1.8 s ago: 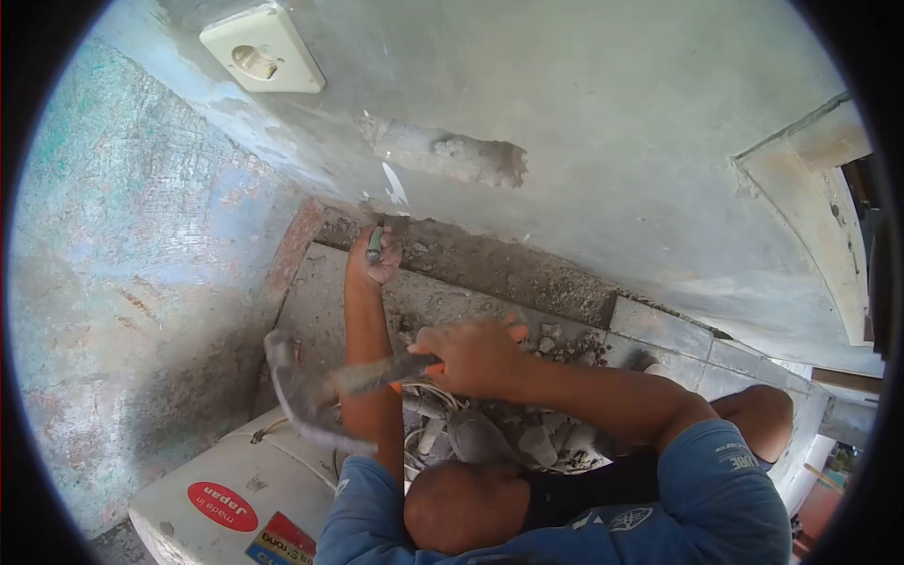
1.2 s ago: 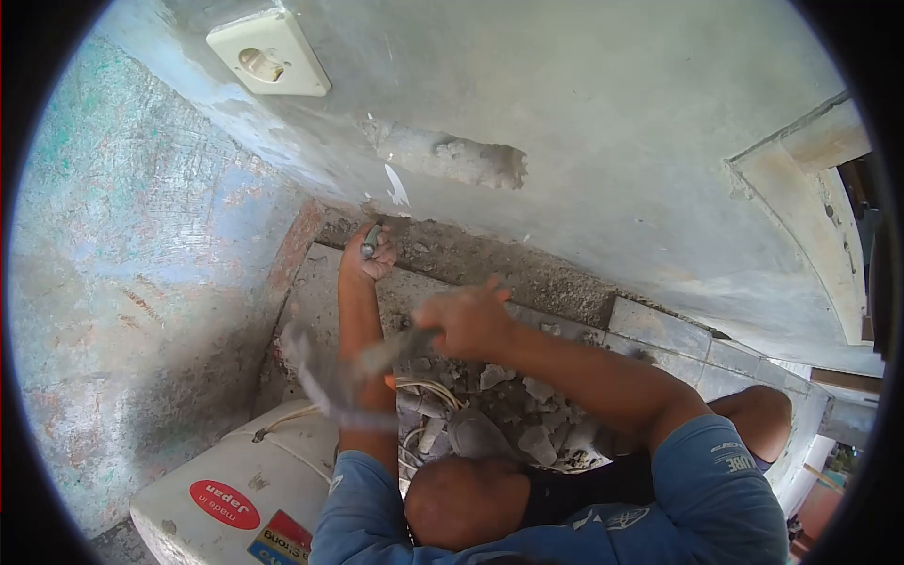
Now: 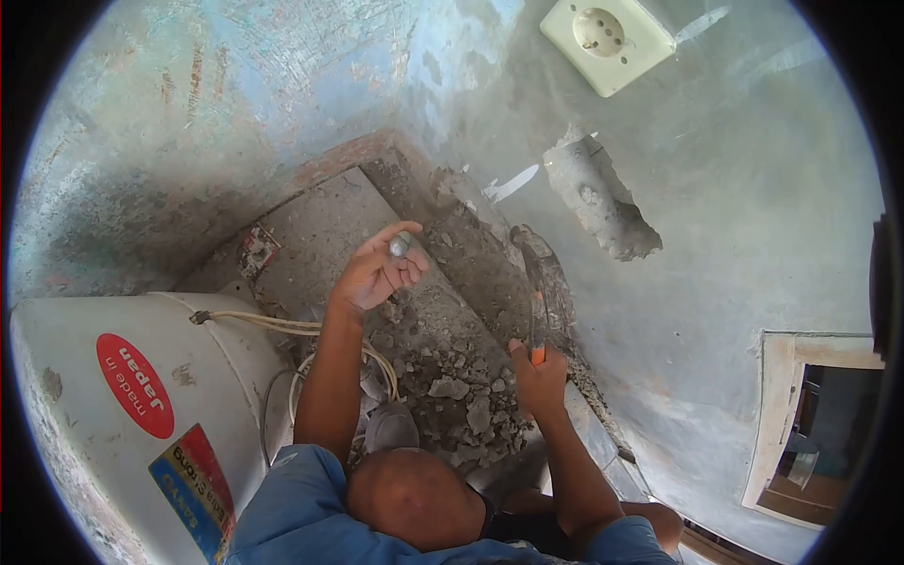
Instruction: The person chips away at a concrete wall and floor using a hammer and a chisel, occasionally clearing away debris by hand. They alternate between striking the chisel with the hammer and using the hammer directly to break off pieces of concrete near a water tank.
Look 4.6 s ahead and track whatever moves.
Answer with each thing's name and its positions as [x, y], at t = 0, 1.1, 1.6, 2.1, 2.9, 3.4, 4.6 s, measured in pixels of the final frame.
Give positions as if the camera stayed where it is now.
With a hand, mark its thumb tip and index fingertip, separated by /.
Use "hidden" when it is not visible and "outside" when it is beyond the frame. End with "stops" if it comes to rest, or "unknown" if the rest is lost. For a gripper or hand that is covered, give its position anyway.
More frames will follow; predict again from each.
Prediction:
claw hammer with orange handle: [538, 311] [538, 285] [471, 227] [507, 203] [488, 246] [564, 277] [546, 405]
chisel with green grip: [401, 247] [416, 188] [424, 181] [421, 183] [419, 199] [422, 219] [437, 207]
left hand: [399, 235]/[416, 233] [426, 198]/[426, 187] [430, 193]/[426, 177] [425, 199]/[417, 186] [420, 211]/[423, 194] [422, 224]/[428, 200] [430, 229]/[439, 204]
right hand: [514, 344]/[524, 360] [509, 329]/[520, 339] [454, 280]/[469, 259] [450, 251]/[468, 243] [491, 289]/[505, 280] [534, 322]/[541, 330] [473, 327]/[480, 324]

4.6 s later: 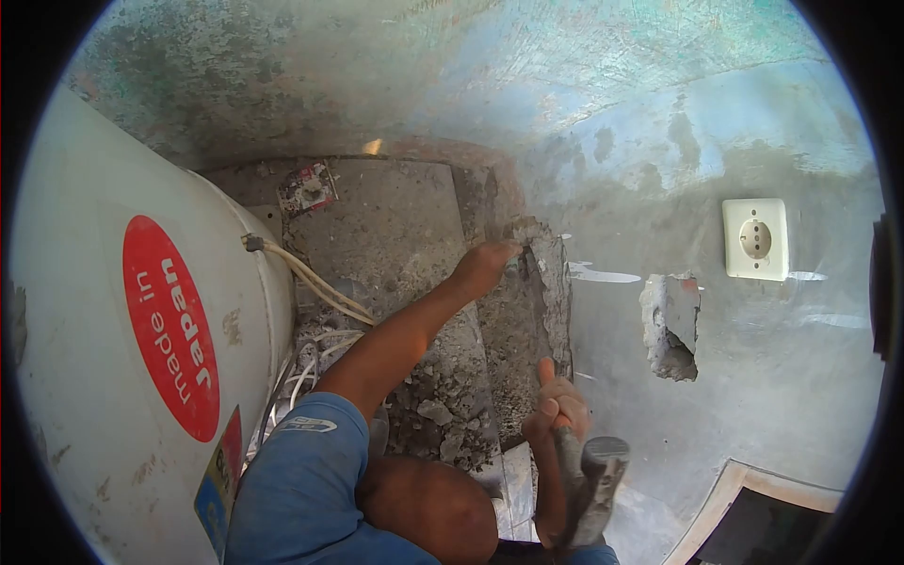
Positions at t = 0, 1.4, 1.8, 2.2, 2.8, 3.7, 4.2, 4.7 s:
claw hammer with orange handle: [576, 466] [520, 322] [534, 327] [545, 366] [565, 324] [556, 319] [546, 296] [560, 369]
chisel with green grip: [514, 250] [509, 259] [513, 255] [520, 254] [522, 245] [516, 230] [517, 228] [541, 219]
left hand: [496, 265]/[518, 249] [497, 260]/[519, 249] [496, 262]/[517, 245] [497, 266]/[522, 246] [508, 247]/[523, 237] [511, 242]/[514, 232] [510, 238]/[513, 224] [544, 229]/[532, 209]
right hand: [539, 384]/[539, 382] [521, 356]/[525, 365] [531, 363]/[533, 363] [519, 372]/[530, 367] [535, 353]/[541, 352] [545, 345]/[552, 337] [537, 325]/[542, 323] [541, 390]/[544, 392]

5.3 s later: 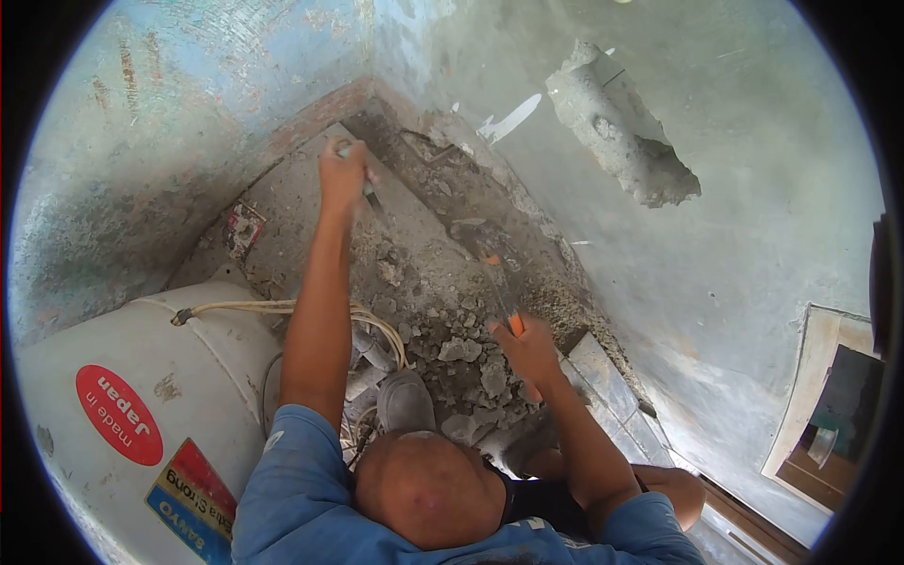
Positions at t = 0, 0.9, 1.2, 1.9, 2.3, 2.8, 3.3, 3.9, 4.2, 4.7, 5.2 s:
claw hammer with orange handle: [503, 290] [495, 308] [492, 319] [482, 324] [485, 321] [487, 320] [487, 321] [488, 320] [489, 321] [486, 319] [480, 330]
chisel with green grip: [363, 182] [426, 181] [402, 210] hidden hidden hidden hidden hidden [355, 280] [365, 265] [331, 188]
brownish concrete chunk: [421, 145] [410, 160] [391, 190] hidden hidden hidden hidden hidden hidden [377, 266] [377, 266]
left hand: [362, 139]/[363, 142] [420, 170]/[417, 187] [392, 203]/[394, 207] [345, 243]/[342, 248] [363, 247]/[355, 244] [363, 248]/[354, 236] [357, 261]/[348, 238] [362, 253]/[355, 250] [367, 251]/[364, 254] [359, 255]/[356, 236] [315, 187]/[314, 177]
right hand: [493, 324]/[510, 333] [486, 338]/[501, 348] [483, 346]/[498, 357] [468, 347]/[475, 355] [474, 350]/[480, 350] [481, 347]/[489, 351] [481, 347]/[488, 346] [483, 347]/[488, 347] [483, 347]/[488, 345] [484, 348]/[488, 337] [482, 343]/[484, 343]

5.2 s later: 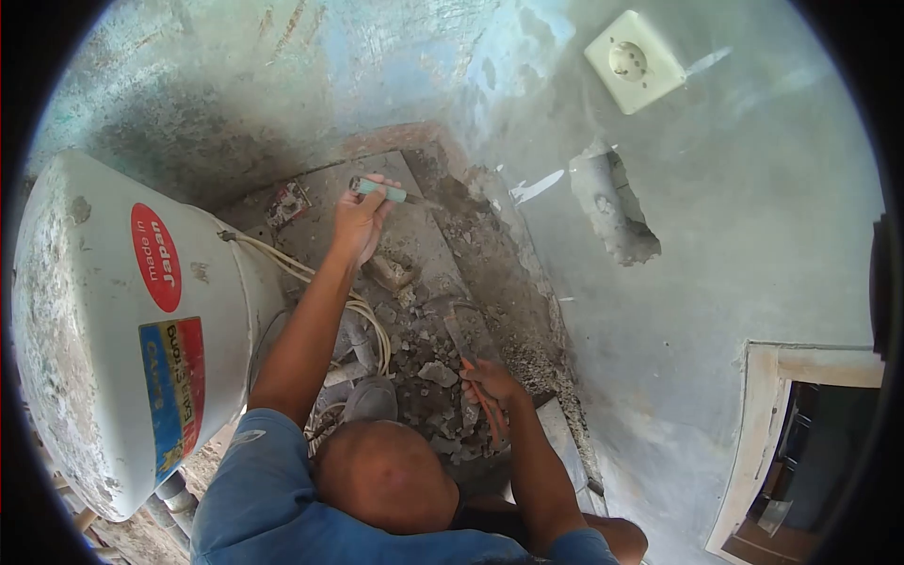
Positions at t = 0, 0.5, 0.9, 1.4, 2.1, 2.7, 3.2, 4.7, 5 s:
claw hammer with orange handle: [465, 353] [460, 353] [456, 349] [452, 356] [462, 380] [458, 349] [460, 351] [479, 298] [471, 343]
chisel with green grip: [391, 192] [394, 200] [381, 203] [342, 216] [339, 192] [389, 207] [399, 243] [451, 212] [461, 216]
brownish concrete chunk: [394, 271] [394, 271] [394, 271] [394, 271] [393, 317] [404, 311] stops
left hand: [380, 186]/[382, 179] [410, 205]/[409, 194] [392, 206]/[393, 198] [337, 189]/[342, 185] [350, 194]/[347, 180] [397, 205]/[396, 198] [399, 244]/[411, 233] [456, 196]/[466, 210] [471, 192]/[474, 207]
right hand: [462, 369]/[463, 372] [458, 373]/[462, 374] [457, 372]/[458, 373] [454, 378]/[473, 373] [396, 331]/[397, 300] [457, 366]/[477, 360] [454, 364]/[472, 363] [480, 340]/[493, 322] [472, 341]/[483, 326]

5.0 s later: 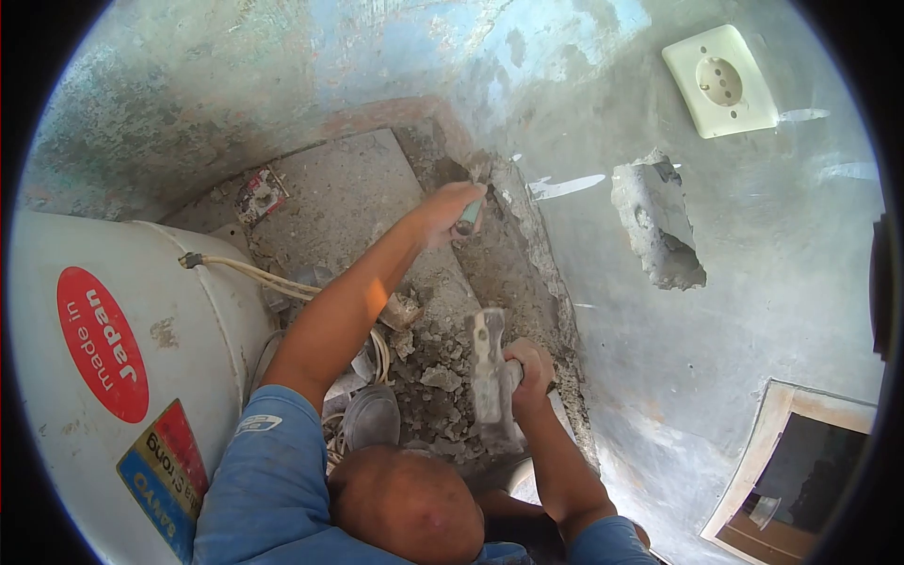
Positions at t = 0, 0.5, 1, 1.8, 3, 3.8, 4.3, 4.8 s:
claw hammer with orange handle: [501, 379] [488, 376] [502, 291] [496, 368] [510, 275] [535, 358] [503, 271] [528, 278]
chisel with green grip: [470, 212] [476, 212] [483, 202] [477, 205] [494, 199] [477, 198] [483, 190] [487, 192]
left hand: [484, 185]/[486, 202] [489, 180]/[489, 200] [502, 179]/[499, 194] [488, 175]/[488, 194] [502, 171]/[508, 187] [479, 171]/[484, 188] [487, 159]/[493, 178] [488, 162]/[492, 178]
right hand: [490, 360]/[505, 347] [489, 341]/[504, 339] [514, 314]/[519, 322] [497, 333]/[507, 328] [508, 314]/[514, 315] [521, 324]/[530, 336] [503, 306]/[512, 305] [507, 315]/[514, 309]

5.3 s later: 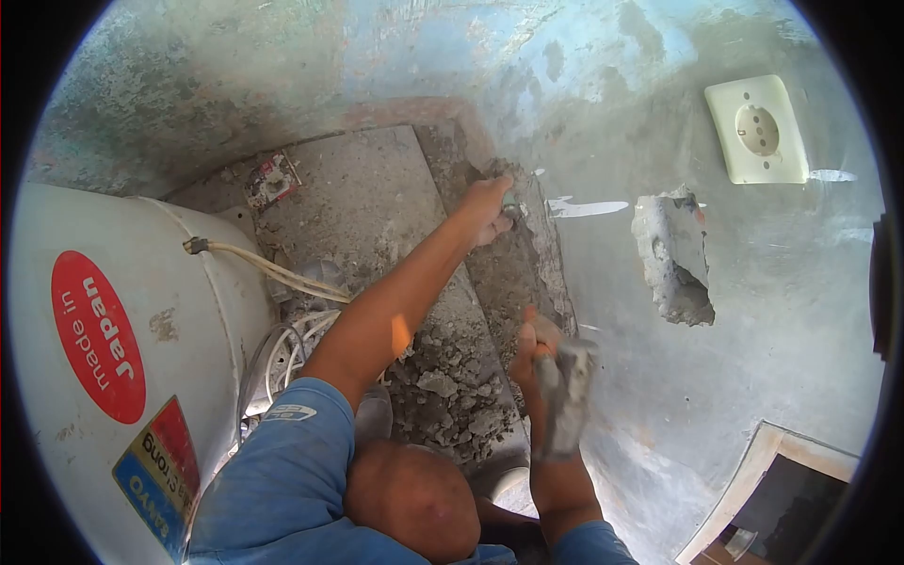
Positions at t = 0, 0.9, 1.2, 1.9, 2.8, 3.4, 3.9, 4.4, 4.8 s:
claw hammer with orange handle: [555, 381] [524, 272] [548, 326] [569, 353] [567, 311] [564, 304] [573, 309] [575, 253] [448, 95]
chisel with green grip: [508, 203] [512, 199] [512, 203] [514, 204] [514, 212] [430, 210] [420, 173] [438, 139] [436, 141]
left hand: [508, 176]/[512, 190] [511, 177]/[517, 191] [509, 180]/[515, 191] [511, 182]/[513, 190] [511, 183]/[512, 196] [436, 223]/[435, 222] [420, 182]/[417, 172] [444, 139]/[444, 132] [443, 136]/[442, 132]
right hand: [524, 322]/[527, 316] [519, 308]/[520, 315] [517, 302]/[520, 317] [524, 324]/[534, 323] [532, 336]/[543, 334] [530, 342]/[538, 348] [537, 352]/[543, 356] [546, 305]/[563, 298] [483, 177]/[520, 137]

